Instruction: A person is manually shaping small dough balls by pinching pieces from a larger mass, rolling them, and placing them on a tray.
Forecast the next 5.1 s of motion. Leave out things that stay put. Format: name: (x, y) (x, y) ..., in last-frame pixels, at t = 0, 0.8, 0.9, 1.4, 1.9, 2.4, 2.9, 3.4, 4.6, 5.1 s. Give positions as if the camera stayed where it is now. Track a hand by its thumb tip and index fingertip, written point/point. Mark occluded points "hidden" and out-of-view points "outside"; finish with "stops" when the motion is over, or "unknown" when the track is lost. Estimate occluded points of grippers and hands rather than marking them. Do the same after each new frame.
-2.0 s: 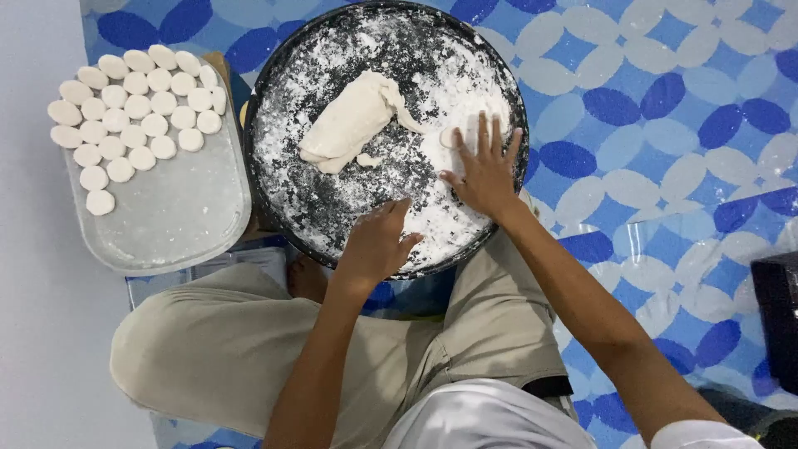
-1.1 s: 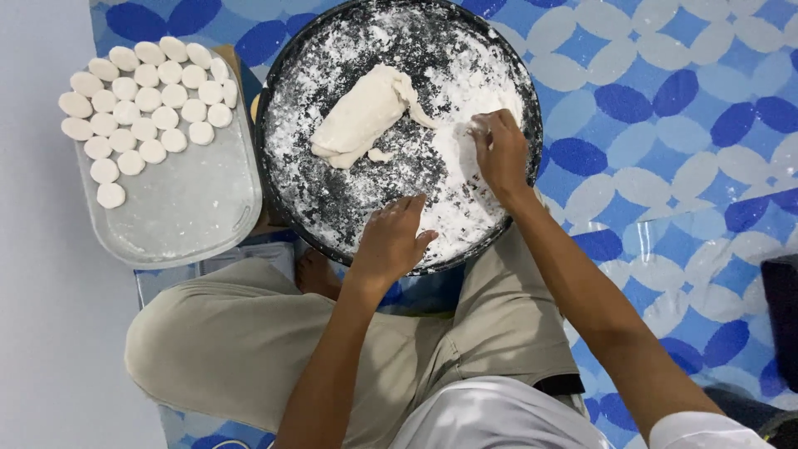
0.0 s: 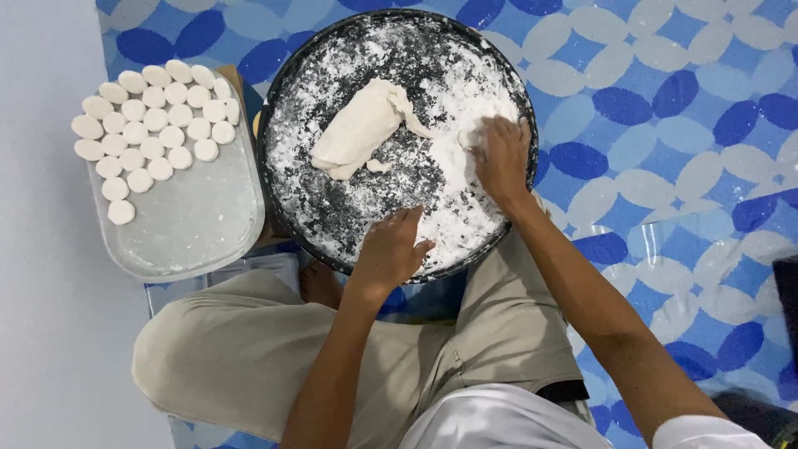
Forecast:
small round dough disc: (470, 140) (460, 148) (462, 143) (464, 140) (468, 147) (451, 156) (460, 142) stops
right hand: (474, 149)/(474, 135) (457, 154)/(460, 146) (464, 146)/(462, 140) (479, 148)/(469, 138) (476, 159)/(485, 136) (455, 165)/(455, 156) (466, 149)/(469, 139) (483, 137)/(479, 132) (469, 138)/(471, 129) (465, 147)/(468, 138)

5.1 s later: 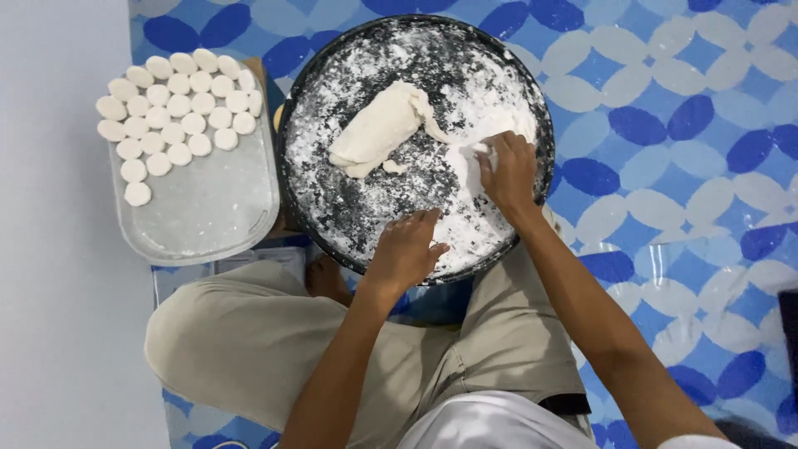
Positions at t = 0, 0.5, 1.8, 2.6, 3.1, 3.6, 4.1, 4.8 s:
small round dough disc: (481, 148) (494, 144) (419, 176) (420, 188) (408, 178) (386, 160) (242, 183) (159, 187)
left hand: (444, 248)/(436, 213) (445, 248)/(436, 213) (419, 175)/(421, 180) (412, 178)/(412, 181) (403, 175)/(400, 167) (383, 167)/(384, 166) (243, 184)/(247, 194) (199, 193)/(197, 199)
right hand: (480, 155)/(484, 147) (483, 144)/(488, 138) (429, 175)/(427, 153) (420, 180)/(416, 174) (414, 188)/(417, 169) (429, 177)/(426, 166) (461, 212)/(458, 189) (457, 215)/(462, 181)

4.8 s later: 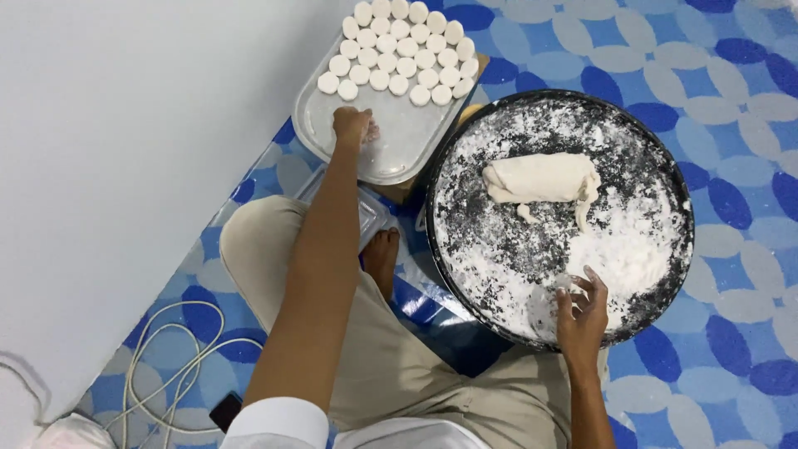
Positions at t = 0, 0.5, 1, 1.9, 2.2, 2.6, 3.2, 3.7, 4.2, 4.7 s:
small lump of dough: hidden hidden hidden hidden (578, 225) (575, 228) (537, 262) (572, 265) (575, 220) (538, 226)
tiny dough scrap: (525, 212) (525, 212) (525, 212) (525, 212) (525, 212) (525, 212) (525, 212) (541, 218) hidden hidden
left hand: (370, 115)/(367, 118) (368, 120)/(341, 104) (547, 198)/(581, 159) (532, 195)/(563, 161) (530, 197)/(560, 159) (530, 196)/(559, 160) (526, 220)/(555, 207) (542, 220)/(544, 215) (586, 231)/(584, 216) (540, 201)/(543, 201)
right hand: (561, 289)/(586, 268) (555, 291)/(577, 267) (584, 228)/(623, 212) (560, 228)/(599, 202) (564, 233)/(590, 228) (561, 240)/(578, 238) (527, 274)/(542, 253) (572, 276)/(580, 263) (577, 248)/(578, 226) (533, 255)/(577, 224)

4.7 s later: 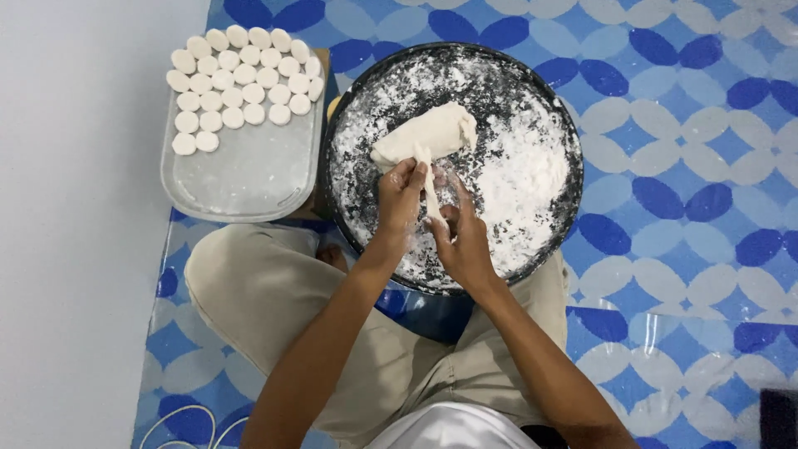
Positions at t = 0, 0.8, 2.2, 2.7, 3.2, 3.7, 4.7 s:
small lump of dough: (430, 190) (458, 180) (437, 189) (439, 186) (375, 147) (387, 148) (381, 131)
left hand: (423, 165)/(429, 163) (447, 180)/(442, 174) (438, 169)/(435, 155) (450, 178)/(451, 163) (386, 136)/(383, 127) (390, 155)/(388, 129) (389, 125)/(397, 131)
right hand: (433, 220)/(456, 174) (475, 203)/(484, 183) (444, 212)/(458, 197) (448, 200)/(451, 192) (451, 213)/(444, 211) (466, 147)/(474, 115) (420, 165)/(421, 119)

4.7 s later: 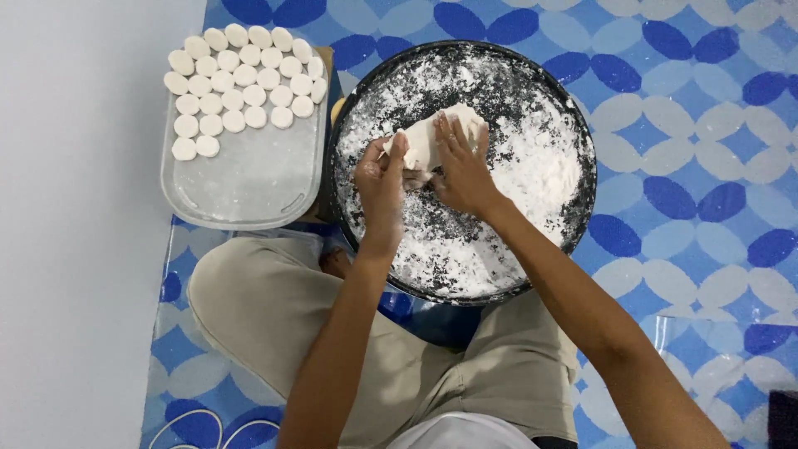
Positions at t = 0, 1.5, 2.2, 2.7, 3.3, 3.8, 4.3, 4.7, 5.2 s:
small lump of dough: (393, 145) (459, 166) (459, 176) (459, 178) (453, 174) (465, 176) (514, 161) (493, 164) (511, 164)
left hand: (401, 138)/(409, 144) (462, 166)/(471, 165) (458, 167)/(479, 187) (436, 167)/(459, 187) (451, 173)/(464, 192) (435, 160)/(477, 167) (447, 162)/(468, 163) (449, 164)/(462, 159) (458, 168)/(460, 155)
right hand: (431, 174)/(432, 126) (471, 168)/(460, 148) (456, 183)/(478, 141) (447, 193)/(452, 153) (451, 199)/(471, 132) (464, 187)/(458, 167) (512, 160)/(496, 143) (490, 168)/(515, 114) (504, 170)/(505, 139)

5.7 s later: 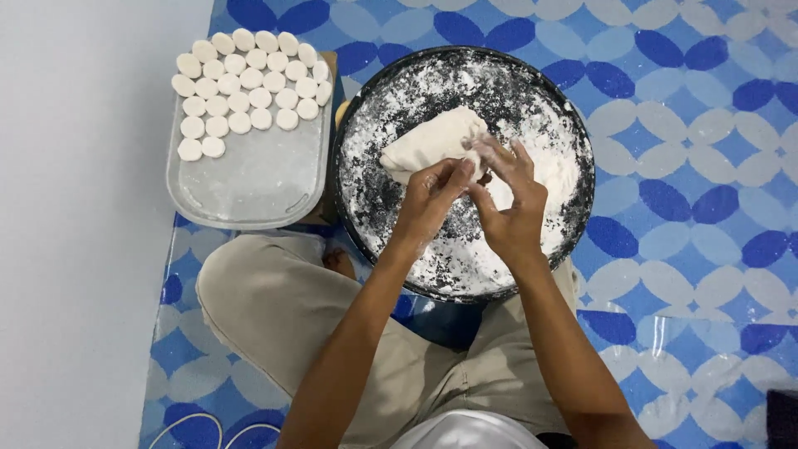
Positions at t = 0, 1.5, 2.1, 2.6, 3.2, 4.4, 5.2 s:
small lump of dough: (473, 165) (477, 165) (519, 202) (477, 182) (437, 158) (468, 175) hidden
left hand: (469, 168)/(481, 174) (462, 164)/(480, 164) (511, 193)/(520, 217) (497, 175)/(498, 181) (450, 153)/(458, 155) (457, 168)/(466, 161) (454, 137)/(442, 109)
right hand: (465, 181)/(478, 148) (471, 177)/(480, 138) (516, 204)/(510, 188) (539, 196)/(542, 171) (482, 192)/(482, 181) (477, 175)/(479, 158) (555, 149)/(559, 136)

